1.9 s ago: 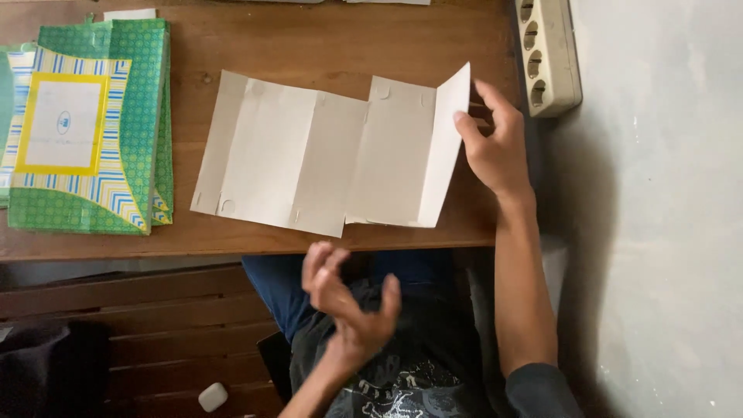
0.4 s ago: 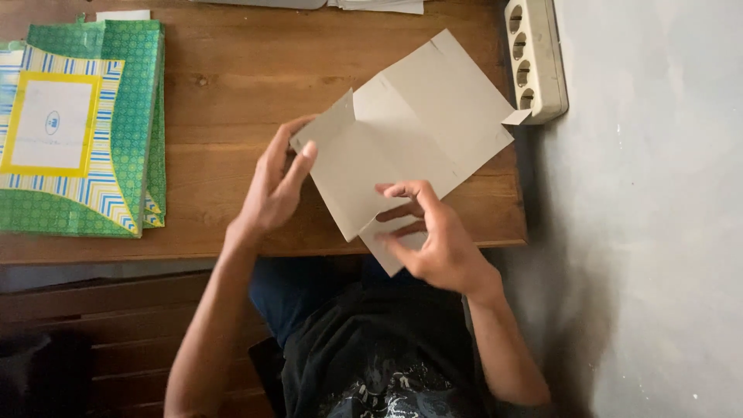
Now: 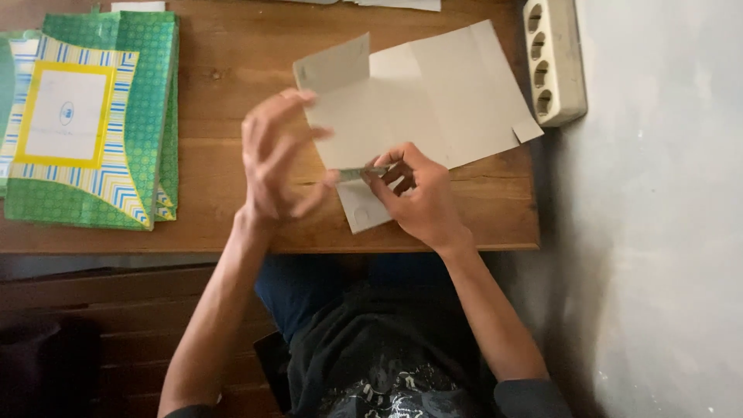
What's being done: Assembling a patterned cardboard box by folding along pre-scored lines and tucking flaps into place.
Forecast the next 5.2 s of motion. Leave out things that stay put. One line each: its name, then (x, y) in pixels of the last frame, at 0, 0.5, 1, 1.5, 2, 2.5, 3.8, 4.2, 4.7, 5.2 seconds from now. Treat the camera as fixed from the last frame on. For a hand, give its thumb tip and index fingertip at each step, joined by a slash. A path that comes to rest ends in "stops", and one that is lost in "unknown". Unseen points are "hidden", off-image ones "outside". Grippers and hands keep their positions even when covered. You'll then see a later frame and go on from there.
green patterned cardboard box with gray interior: (406, 114) (401, 102) (402, 101) (406, 97) (402, 90) (401, 91) (408, 93) stops
left hand: (340, 169)/(331, 137) (327, 150)/(320, 149) (313, 145)/(318, 144) (313, 152)/(337, 135) (328, 149)/(327, 151) (330, 148)/(332, 149) (341, 163)/(344, 161) (342, 164)/(346, 164) (354, 191)/(351, 163) (351, 183)/(349, 165)
right hand: (366, 175)/(377, 168) (353, 212)/(353, 183) (361, 211)/(348, 195) (350, 192)/(346, 188) (355, 170)/(349, 165) (355, 179)/(353, 181) (359, 173)/(356, 180) (362, 172)/(357, 181) (363, 171)/(364, 180) (362, 171)/(359, 160)

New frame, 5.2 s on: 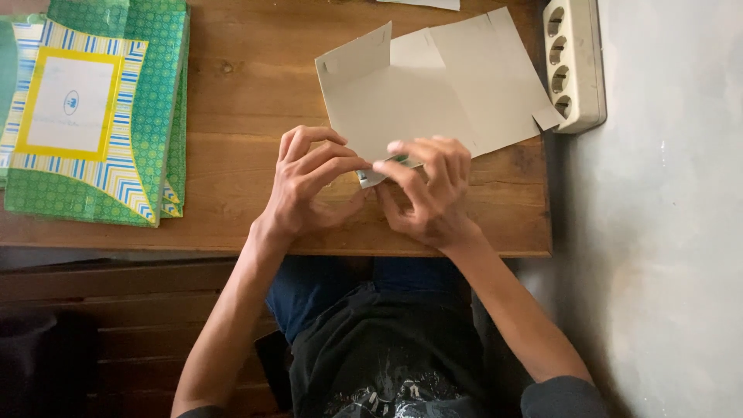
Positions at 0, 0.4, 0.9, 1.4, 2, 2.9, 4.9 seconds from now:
green patterned cardboard box with gray interior: (430, 95) (430, 95) (429, 96) (431, 94) (439, 96) (415, 109) (400, 106)
left hand: (367, 186)/(366, 168) (369, 186)/(371, 176) (363, 185)/(368, 182) (368, 182)/(371, 185) (365, 175)/(370, 173) (327, 172)/(326, 168) (162, 308)/(113, 341)
right hand: (379, 175)/(377, 164) (390, 185)/(384, 167) (382, 183)/(384, 176) (383, 183)/(386, 181) (383, 179)/(377, 172) (442, 181)/(446, 165) (435, 159)/(435, 163)

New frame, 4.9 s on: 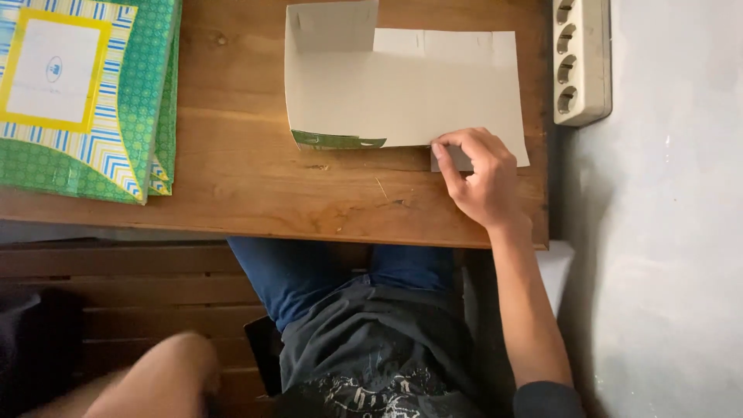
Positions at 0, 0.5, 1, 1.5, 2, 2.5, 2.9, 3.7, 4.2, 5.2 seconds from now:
green patterned cardboard box with gray interior: (401, 87) (395, 89) (390, 93) (377, 83) (387, 79) (395, 78) (391, 86) (395, 88) (394, 87) (379, 88)
left hand: (137, 284)/(83, 318) (353, 169)/(353, 174) (351, 171)/(354, 181) (358, 157)/(365, 163) (380, 153)/(369, 159) (386, 132)/(382, 135) (380, 136)/(380, 140) (385, 144)/(380, 148) (379, 149)/(386, 149) (379, 155)/(391, 149)
right hand: (435, 145)/(435, 148) (420, 130)/(425, 133) (370, 149)/(373, 152) (371, 150)/(372, 154) (398, 160)/(395, 143) (395, 150)/(394, 147) (384, 157)/(377, 158) (390, 161)/(390, 176) (385, 160)/(386, 171) (398, 157)/(394, 166)

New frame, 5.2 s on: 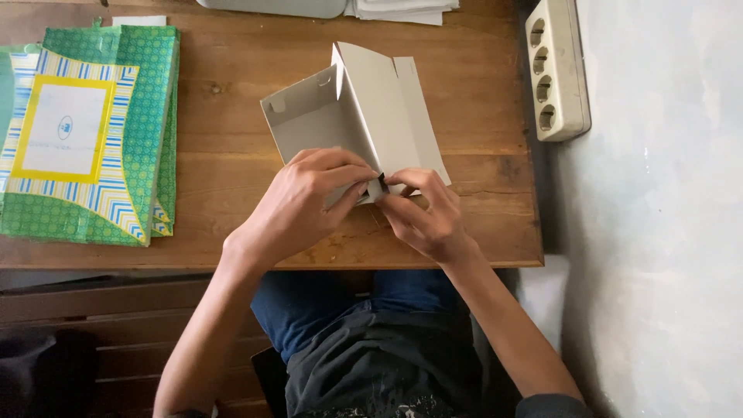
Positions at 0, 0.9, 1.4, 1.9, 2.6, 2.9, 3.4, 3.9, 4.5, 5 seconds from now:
green patterned cardboard box with gray interior: (358, 125) (354, 130) (343, 137) (326, 151) (327, 152) (327, 154) (316, 162) (314, 165) (310, 174) (308, 173)
left hand: (362, 188)/(373, 181) (357, 188)/(370, 187) (359, 202)/(367, 192) (370, 227)/(370, 187) (363, 204)/(370, 193) (355, 200)/(361, 194) (357, 207)/(360, 204) (356, 211)/(359, 206) (350, 207)/(364, 202) (354, 183)/(338, 197)
right hand: (381, 188)/(377, 197) (381, 184)/(378, 199) (382, 189)/(380, 203) (381, 189)/(381, 198) (376, 192)/(375, 196) (375, 192)/(373, 195) (374, 198)/(373, 200) (371, 201)/(370, 202) (380, 198)/(375, 198) (386, 184)/(368, 182)

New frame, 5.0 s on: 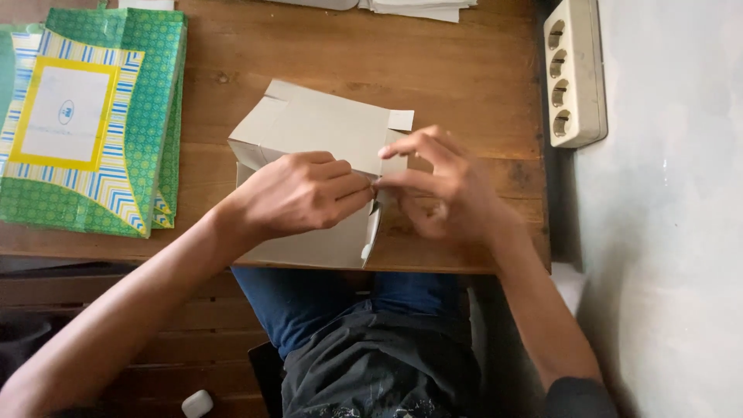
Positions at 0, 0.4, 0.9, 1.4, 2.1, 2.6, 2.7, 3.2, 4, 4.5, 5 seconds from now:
green patterned cardboard box with gray interior: (317, 170) (313, 174) (327, 170) (329, 169) (364, 181) (372, 187) (371, 188) (373, 188) (376, 189) (379, 188) (407, 152)
left hand: (364, 183)/(347, 196) (364, 193)/(353, 198) (368, 202)/(352, 209) (369, 203)/(366, 207) (378, 254)/(367, 266) (382, 260)/(373, 264) (381, 264)/(378, 267) (384, 266)/(384, 268) (379, 260)/(373, 257) (387, 256)/(377, 255) (372, 204)/(389, 203)
right hand: (397, 185)/(379, 182) (383, 196)/(377, 191) (391, 209)/(374, 210) (395, 218)/(388, 212) (395, 251)/(401, 250) (390, 253)/(399, 258) (389, 256)/(400, 261) (392, 254)/(393, 261) (400, 257)/(393, 253) (395, 255)/(400, 260) (443, 87)/(447, 64)

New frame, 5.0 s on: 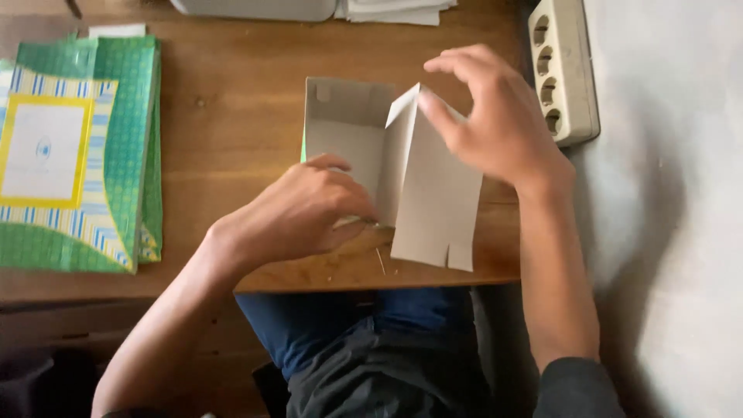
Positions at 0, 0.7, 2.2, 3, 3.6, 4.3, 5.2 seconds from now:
green patterned cardboard box with gray interior: (392, 168) (381, 116) (327, 99) (332, 84) (340, 93) (343, 103) (347, 103)
left hand: (360, 224)/(377, 222) (311, 93)/(320, 114) (332, 158)/(325, 167) (322, 123)/(306, 131) (363, 137)/(357, 137) (360, 143)/(368, 148) (362, 135)/(379, 129)
right hand: (423, 102)/(426, 76) (463, 111)/(456, 25) (413, 167)/(404, 174) (393, 150)/(392, 141) (388, 162)/(395, 167) (376, 166)/(379, 156) (380, 159)/(379, 170)

